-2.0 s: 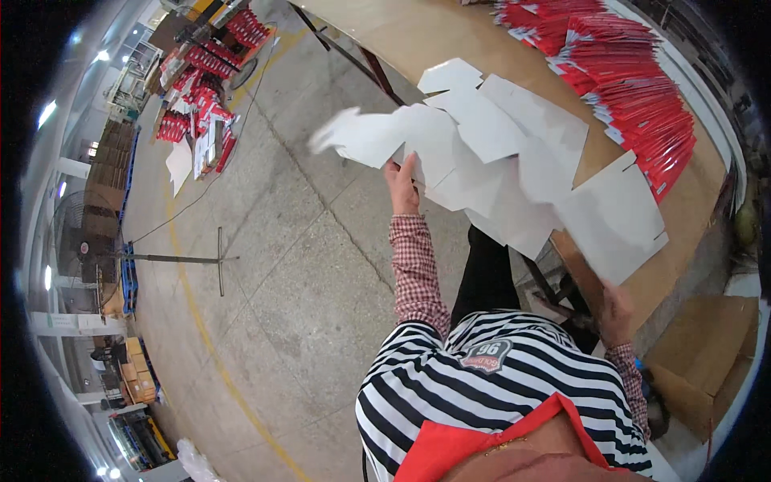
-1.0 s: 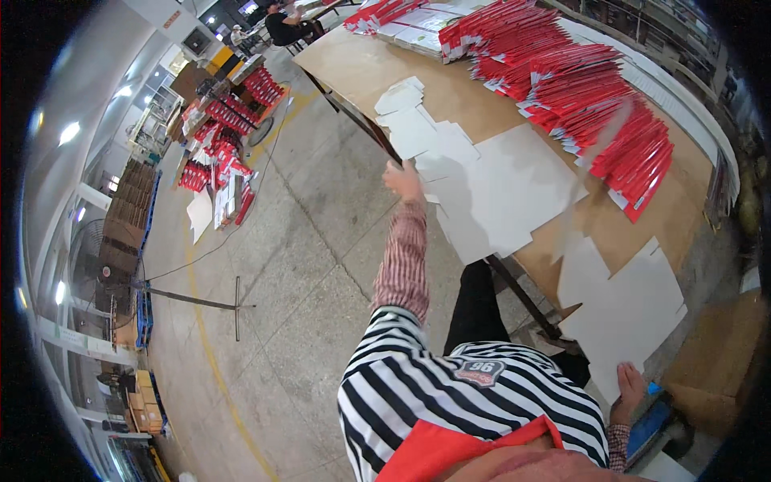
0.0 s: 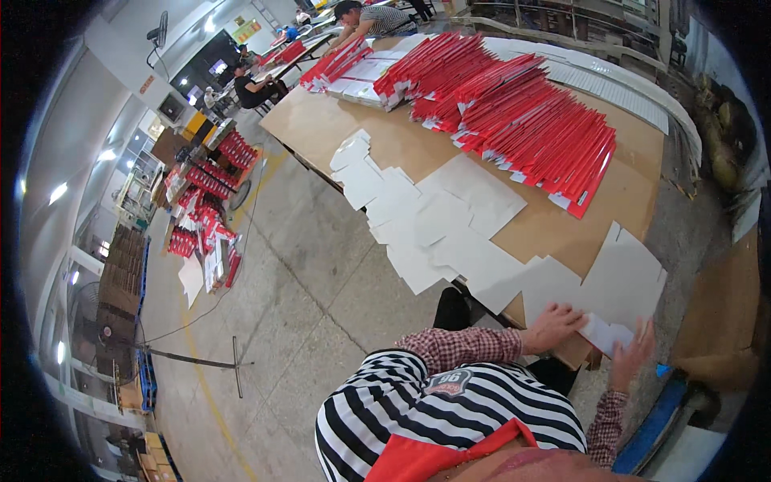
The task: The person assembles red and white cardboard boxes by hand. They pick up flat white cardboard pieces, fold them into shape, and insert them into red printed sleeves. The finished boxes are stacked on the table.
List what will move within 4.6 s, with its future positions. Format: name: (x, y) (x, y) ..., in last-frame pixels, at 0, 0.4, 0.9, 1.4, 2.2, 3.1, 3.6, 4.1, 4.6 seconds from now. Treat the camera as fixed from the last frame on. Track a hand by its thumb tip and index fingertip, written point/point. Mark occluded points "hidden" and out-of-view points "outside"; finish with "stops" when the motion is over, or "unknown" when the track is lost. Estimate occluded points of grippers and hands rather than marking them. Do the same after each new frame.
red and white cardboard box blank: (576, 298) (581, 299) (594, 315) (574, 283) (574, 288) (576, 302) (582, 302) (598, 294) (574, 316)
left hand: (568, 338)/(583, 316) (538, 312)/(542, 294) (564, 365)/(588, 333) (513, 342)/(532, 311) (493, 310)/(502, 294) (526, 341)/(538, 286) (536, 330)/(543, 287) (540, 315)/(555, 292) (525, 322)/(539, 302)
right hand: (620, 332)/(636, 320) (583, 350)/(588, 333) (638, 378)/(648, 369) (572, 328)/(571, 295) (523, 308)/(525, 283) (538, 346)/(537, 312) (541, 338)/(550, 309) (613, 344)/(617, 333) (619, 350)/(628, 329)

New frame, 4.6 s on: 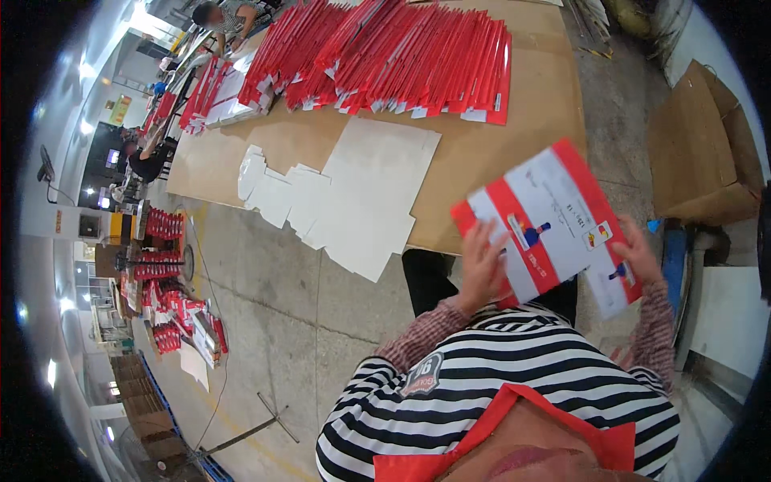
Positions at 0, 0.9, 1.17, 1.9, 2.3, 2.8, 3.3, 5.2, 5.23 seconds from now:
red and white cardboard box blank: (548, 227) (479, 98) hidden hidden hidden hidden hidden hidden hidden
red and white cardboard box blank: (355, 193) (345, 175) (483, 213) (524, 226) (526, 220) (553, 222) (559, 234) (557, 217) (557, 217)
left hand: (499, 257)/(503, 232) (369, 244)/(367, 223) (521, 301)/(537, 265) (518, 266)/(534, 243) (476, 233)/(474, 228) (552, 311)/(570, 250) (486, 255)/(485, 244) (513, 276)/(505, 213) (514, 276)/(506, 213)
right hand: (612, 240)/(610, 213) (541, 167)/(537, 137) (573, 260)/(564, 248) (563, 252)/(568, 227) (549, 266)/(548, 245) (620, 264)/(633, 252) (579, 234)/(592, 198) (538, 274)/(532, 231) (538, 276)/(533, 233)

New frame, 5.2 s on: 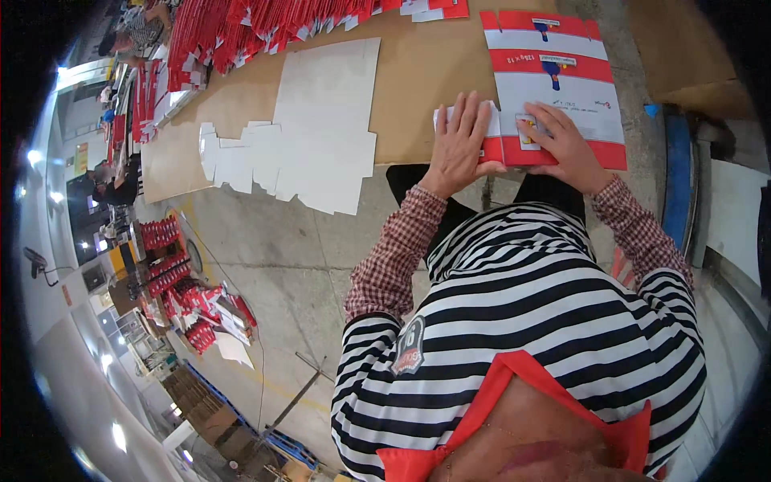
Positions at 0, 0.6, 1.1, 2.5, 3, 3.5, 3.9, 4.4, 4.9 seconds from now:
red and white cardboard box blank: (545, 99) (544, 101) (567, 64) outside hidden hidden hidden hidden hidden
red and white cardboard box blank: (313, 127) (313, 127) (313, 127) (497, 128) (499, 117) (502, 125) (514, 118) (523, 85) (510, 89)
left hand: (509, 173)/(483, 104) (507, 128)/(485, 88) (521, 99)/(499, 64) (501, 209)/(504, 146) (514, 152)/(516, 126) (453, 153)/(446, 148) (520, 185)/(523, 136) (515, 188)/(516, 136) (438, 127)/(434, 123)
right hand: (537, 170)/(520, 121) (530, 156)/(519, 125) (556, 139)/(568, 116) (605, 162)/(599, 143) (583, 123)/(599, 91) (541, 171)/(532, 135) (582, 166)/(592, 127) (551, 132)/(540, 87) (533, 138)/(533, 99)

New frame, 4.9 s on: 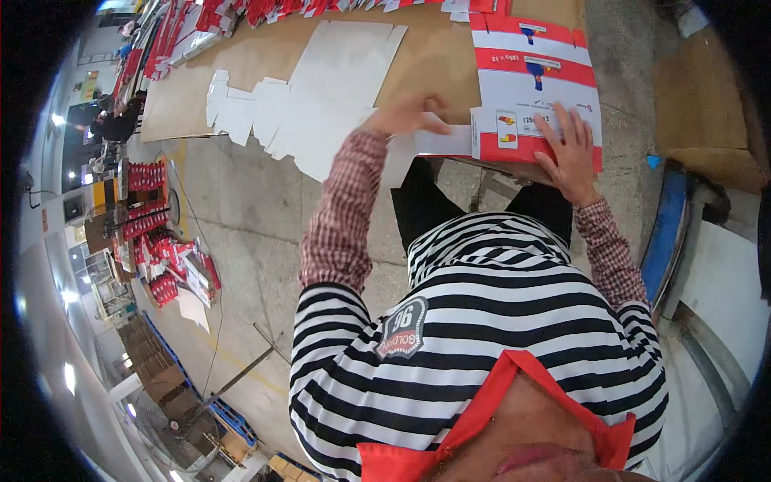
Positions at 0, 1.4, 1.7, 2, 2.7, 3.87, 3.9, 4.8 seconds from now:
red and white cardboard box blank: (524, 102) (528, 119) (525, 118) (534, 121) (554, 108) (564, 109) (566, 90) outside
red and white cardboard box blank: (325, 96) (325, 96) (325, 96) (325, 96) (325, 96) (325, 96) (325, 96) (459, 118)
left hand: (447, 119)/(444, 115) (412, 156)/(413, 151) (423, 162)/(407, 151) (498, 189)/(486, 118) (505, 158)/(488, 100) (394, 140)/(366, 120) (380, 145)/(351, 127) (492, 202)/(506, 168)
right hand: (535, 151)/(543, 115) (497, 182)/(476, 146) (500, 184)/(475, 160) (517, 187)/(496, 155) (528, 169)/(529, 126) (634, 138)/(634, 111) (636, 123)/(637, 98) (540, 175)/(524, 152)

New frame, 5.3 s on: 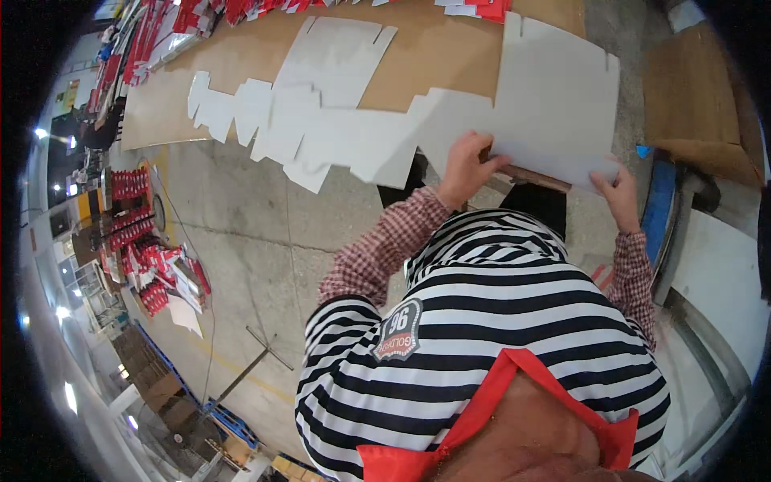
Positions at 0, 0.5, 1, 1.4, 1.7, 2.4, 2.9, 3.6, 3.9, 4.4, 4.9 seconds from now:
red and white cardboard box blank: (506, 127) (528, 130) (526, 129) (571, 146) (538, 133) (525, 102) (528, 107) (531, 109) (527, 116) (534, 115) (542, 118)
left hand: (505, 162)/(495, 152) (477, 175)/(489, 149) (514, 197)/(533, 150) (554, 232)/(585, 169) (451, 166)/(448, 154) (426, 148)/(417, 133) (432, 138)/(423, 134) (436, 164)/(444, 135) (405, 187)/(412, 163) (486, 156)/(472, 117) (497, 168)/(485, 109)
right hand: (591, 178)/(597, 159) (551, 186)/(548, 149) (575, 181)/(593, 149) (601, 154)/(626, 133) (568, 148)/(579, 108) (465, 149)/(454, 102) (471, 158)/(462, 99) (475, 157)/(464, 110) (485, 177)/(473, 150) (489, 180)/(472, 148) (517, 179)/(510, 141)

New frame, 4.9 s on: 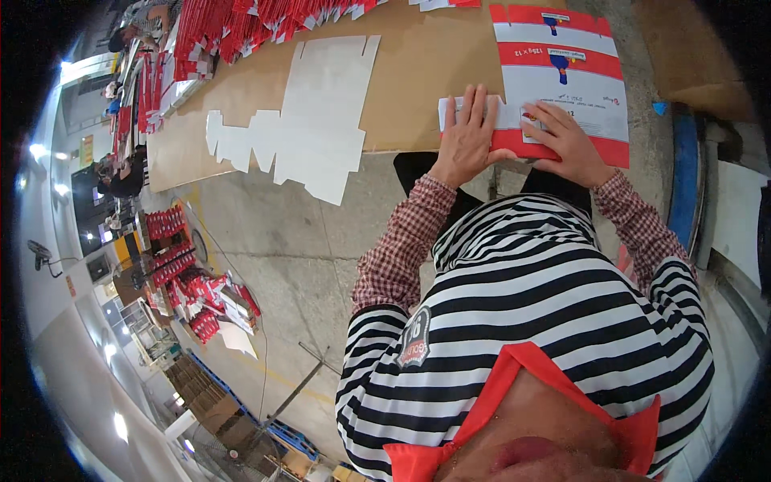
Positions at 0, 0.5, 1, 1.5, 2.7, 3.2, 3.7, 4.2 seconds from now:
red and white cardboard box blank: (552, 94) (553, 89) (552, 103) outside outside outside outside hidden
red and white cardboard box blank: (313, 120) (313, 120) (313, 120) (303, 119) (502, 87) (520, 99) (575, 113) (510, 98)
left hand: (516, 155)/(492, 96) (478, 76)/(461, 50) (409, 136)/(373, 118) (340, 185)/(327, 175) (525, 123)/(522, 91) (497, 132)/(490, 102) (570, 205)/(584, 132) (453, 133)/(436, 129)
right hand: (538, 163)/(524, 124) (643, 144)/(645, 128) (638, 121)/(630, 84) outside (586, 94)/(597, 62) (556, 145)/(550, 112) (626, 131)/(634, 115) (541, 117)/(535, 69)

